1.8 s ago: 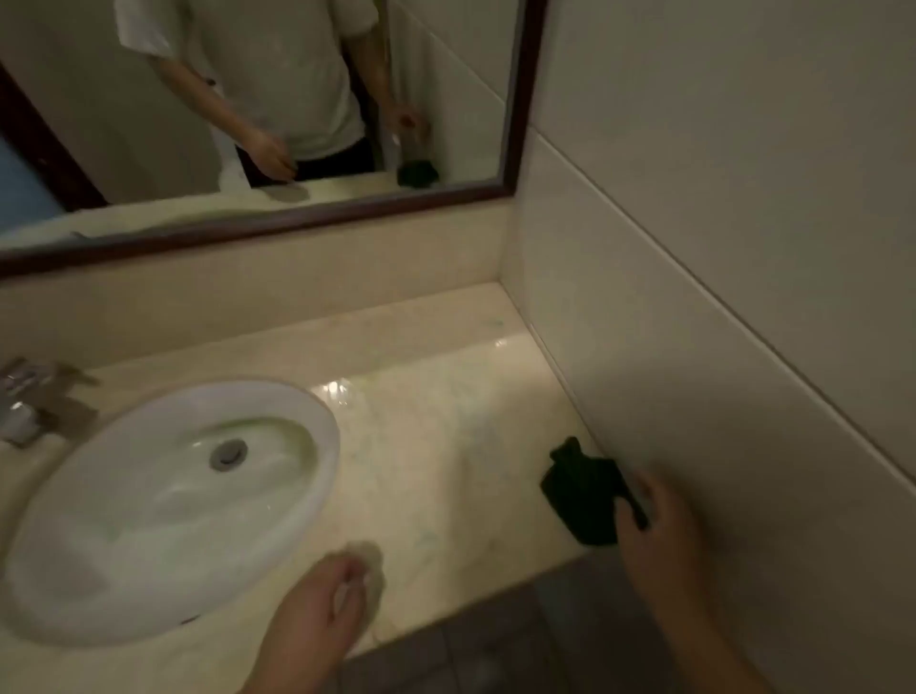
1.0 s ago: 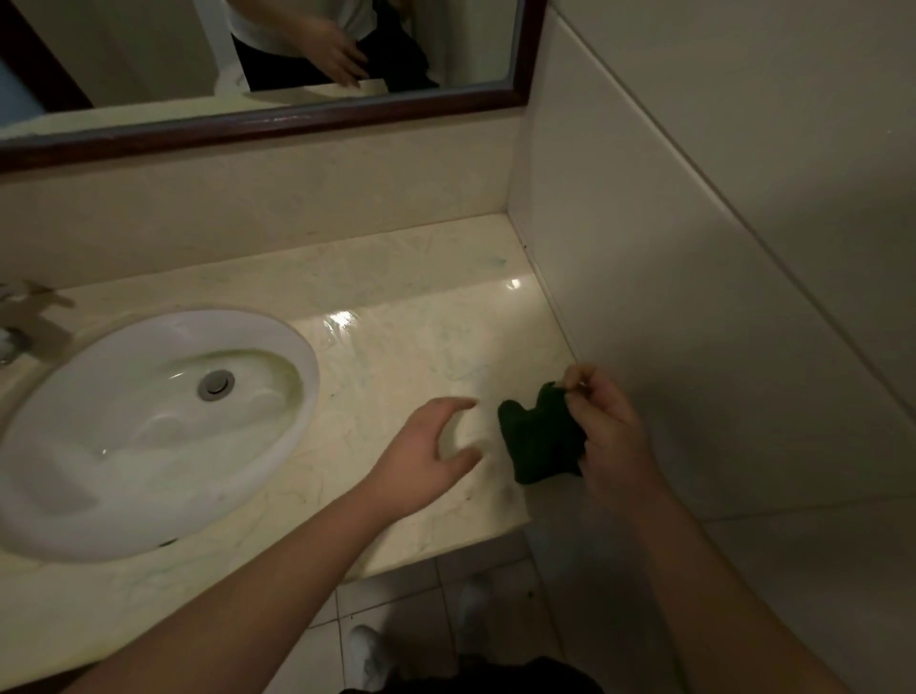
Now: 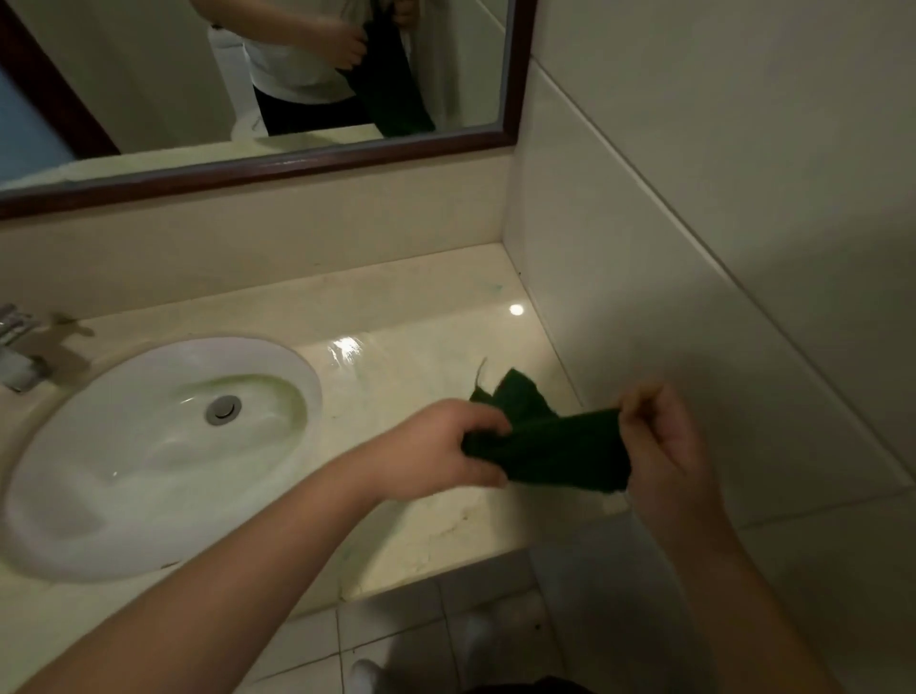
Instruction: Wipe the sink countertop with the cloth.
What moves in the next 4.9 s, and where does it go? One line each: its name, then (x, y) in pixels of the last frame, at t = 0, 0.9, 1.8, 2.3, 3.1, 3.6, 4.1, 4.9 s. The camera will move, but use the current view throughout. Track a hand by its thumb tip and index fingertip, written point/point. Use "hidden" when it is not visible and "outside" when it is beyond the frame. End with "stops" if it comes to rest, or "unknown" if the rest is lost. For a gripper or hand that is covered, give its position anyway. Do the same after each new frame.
dark green cloth: (551, 441) (521, 377) (485, 362) (414, 320) (484, 475) (461, 509) (451, 493) (399, 425)
left hand: (508, 479)/(515, 453) (357, 352)/(331, 330) (352, 344)/(331, 320) (350, 344)/(333, 319) (363, 457)/(340, 420) (362, 460)/(339, 423) (353, 458)/(334, 423) (252, 523)/(241, 494)
right hand: (615, 409)/(613, 421) (494, 377)/(525, 349) (455, 371)/(471, 340) (387, 334)/(394, 306) (452, 509)/(454, 453) (423, 539)/(437, 483) (409, 512)/(429, 460) (356, 429)/(389, 390)

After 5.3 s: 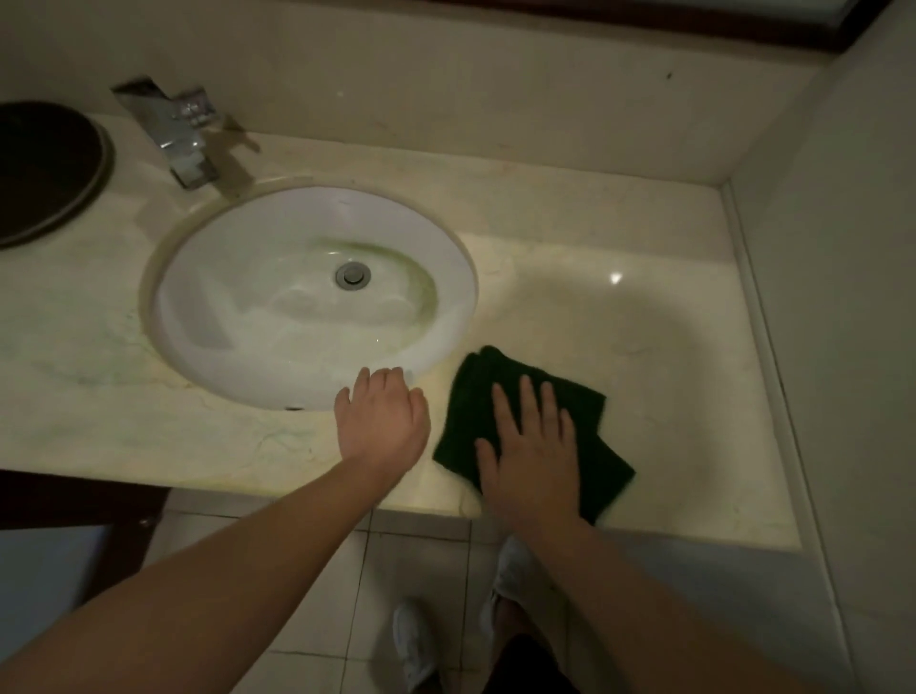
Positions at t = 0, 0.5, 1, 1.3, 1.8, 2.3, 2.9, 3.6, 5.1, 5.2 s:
dark green cloth: (530, 432) (624, 302) (564, 266) (451, 188) (527, 220) (338, 169) (441, 198) (479, 383) (61, 372) (74, 371)
left hand: (407, 394)/(399, 391) (413, 380)/(400, 373) (395, 211)/(380, 161) (381, 213)/(363, 153) (300, 204)/(283, 150) (271, 163)/(252, 143) (275, 169)/(253, 151) (547, 375)/(523, 344) (101, 418)/(125, 359) (133, 425)/(151, 364)
right hand: (483, 438)/(505, 389) (579, 303)/(602, 265) (518, 271)/(533, 238) (410, 205)/(401, 174) (503, 218)/(514, 196) (321, 182)/(302, 151) (421, 207)/(417, 169) (585, 395)/(590, 362) (242, 434)/(280, 391) (240, 434)/(277, 394)

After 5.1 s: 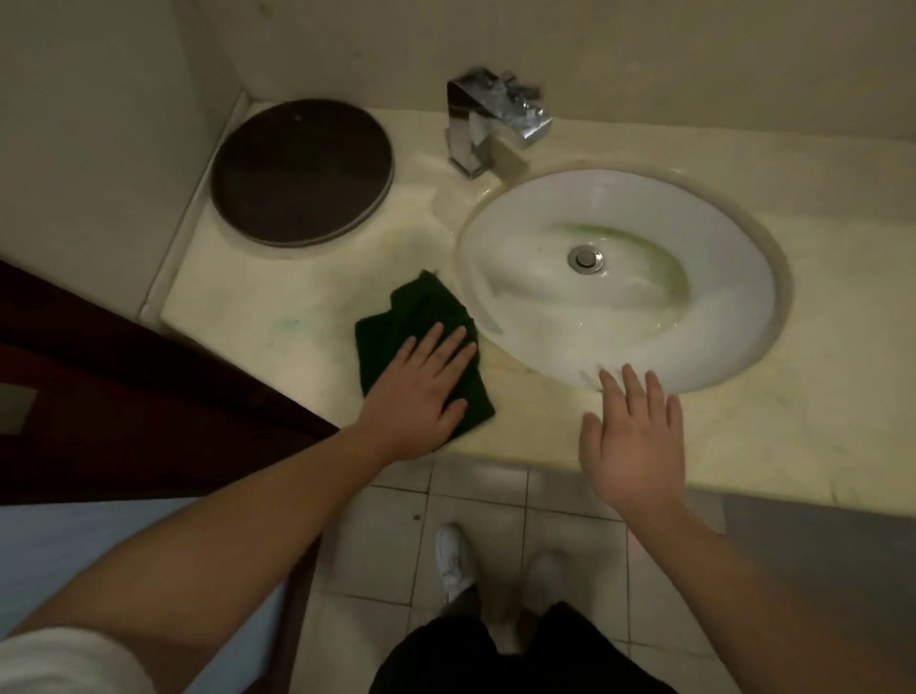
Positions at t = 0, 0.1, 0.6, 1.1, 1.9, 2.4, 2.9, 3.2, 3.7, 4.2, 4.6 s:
dark green cloth: (421, 358) (431, 357) (399, 385) (245, 346) (256, 330) (387, 265) (412, 263) (422, 351) (383, 288) (433, 332) (422, 227)
left hand: (464, 401)/(466, 346) (493, 408)/(492, 350) (439, 426)/(439, 372) (301, 345)/(256, 313) (303, 346)/(274, 303) (452, 273)/(426, 233) (473, 307)/(470, 263) (449, 406)/(466, 364) (438, 302)/(425, 263) (460, 382)/(474, 337) (465, 257)/(459, 213)
right hand: (596, 419)/(612, 377) (594, 418)/(608, 379) (572, 417)/(597, 377) (435, 392)/(463, 342) (497, 377)/(539, 336) (508, 385)/(518, 347) (511, 388)/(518, 352) (515, 386)/(527, 348) (514, 382)/(526, 343) (519, 387)/(530, 353) (520, 387)/(530, 352)

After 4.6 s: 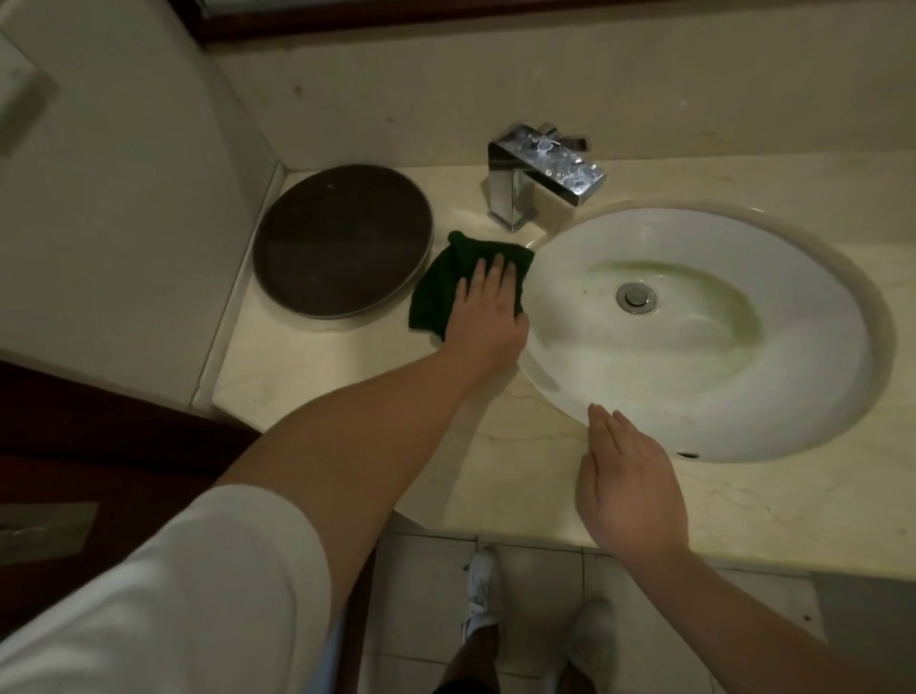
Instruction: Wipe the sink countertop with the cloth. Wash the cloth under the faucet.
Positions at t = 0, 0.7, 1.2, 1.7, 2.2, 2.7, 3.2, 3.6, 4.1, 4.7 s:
dark green cloth: (469, 286) (373, 377) (367, 341) (380, 439) (587, 484) (907, 521) (588, 474) (560, 481) (583, 417) (839, 262)
left hand: (518, 315)/(506, 268) (405, 385)/(388, 341) (405, 349)/(387, 307) (434, 437)/(387, 403) (473, 450)/(476, 413) (503, 418)/(466, 370) (472, 413)/(461, 369) (526, 473)/(500, 458) (548, 352)/(546, 344) (765, 266)/(789, 255)
right hand: (594, 457)/(598, 414) (595, 457)/(599, 415) (593, 458)/(598, 414) (592, 457)/(594, 414) (534, 475)/(525, 420) (837, 485)/(897, 468) (505, 445)/(541, 397) (561, 439)/(591, 404) (627, 372)/(636, 393) (800, 161)/(777, 177)

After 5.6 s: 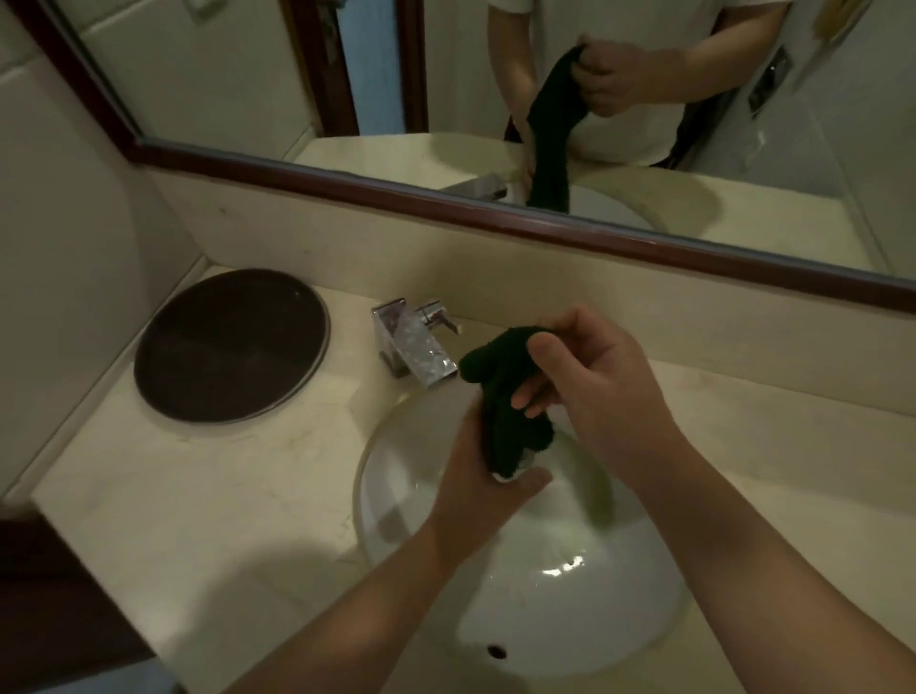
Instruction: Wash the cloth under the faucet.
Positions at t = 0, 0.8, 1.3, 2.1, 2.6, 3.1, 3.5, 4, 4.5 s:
dark green cloth: (511, 396) (460, 431) (466, 413) (450, 416) (449, 416) (465, 428) (465, 429) (456, 425) (463, 412)
left hand: (548, 466)/(516, 397) (463, 403)/(464, 407) (451, 391)/(458, 381) (418, 372)/(434, 371) (436, 376)/(443, 387) (438, 381)/(442, 390) (456, 381)/(458, 378) (440, 384)/(446, 381) (444, 383)/(449, 379)
right hand: (530, 339)/(527, 346) (475, 318)/(483, 308) (456, 311)/(445, 315) (480, 389)/(464, 405) (458, 392)/(446, 402) (473, 396)/(456, 405) (495, 412)/(478, 430) (484, 398)/(477, 421) (480, 396)/(474, 393)

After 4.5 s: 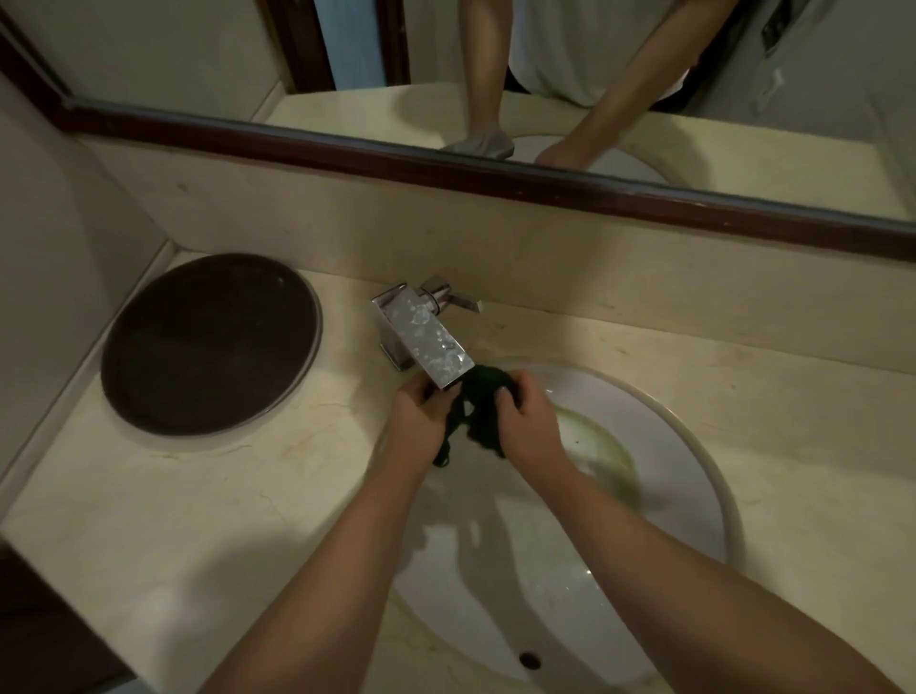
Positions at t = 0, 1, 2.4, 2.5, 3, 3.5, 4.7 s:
dark green cloth: (479, 408) (464, 405) (457, 396) (461, 396) (486, 410) (471, 404) (474, 409)
left hand: (457, 378)/(462, 373) (428, 353)/(444, 361) (433, 350)/(440, 365) (428, 350)/(441, 361) (484, 375)/(480, 365) (466, 359)/(473, 351) (435, 356)/(460, 365)
right hand: (497, 389)/(490, 385) (500, 375)/(483, 383) (482, 378)/(466, 403) (484, 379)/(466, 397) (495, 409)/(485, 415) (486, 373)/(458, 390) (495, 389)/(457, 401)

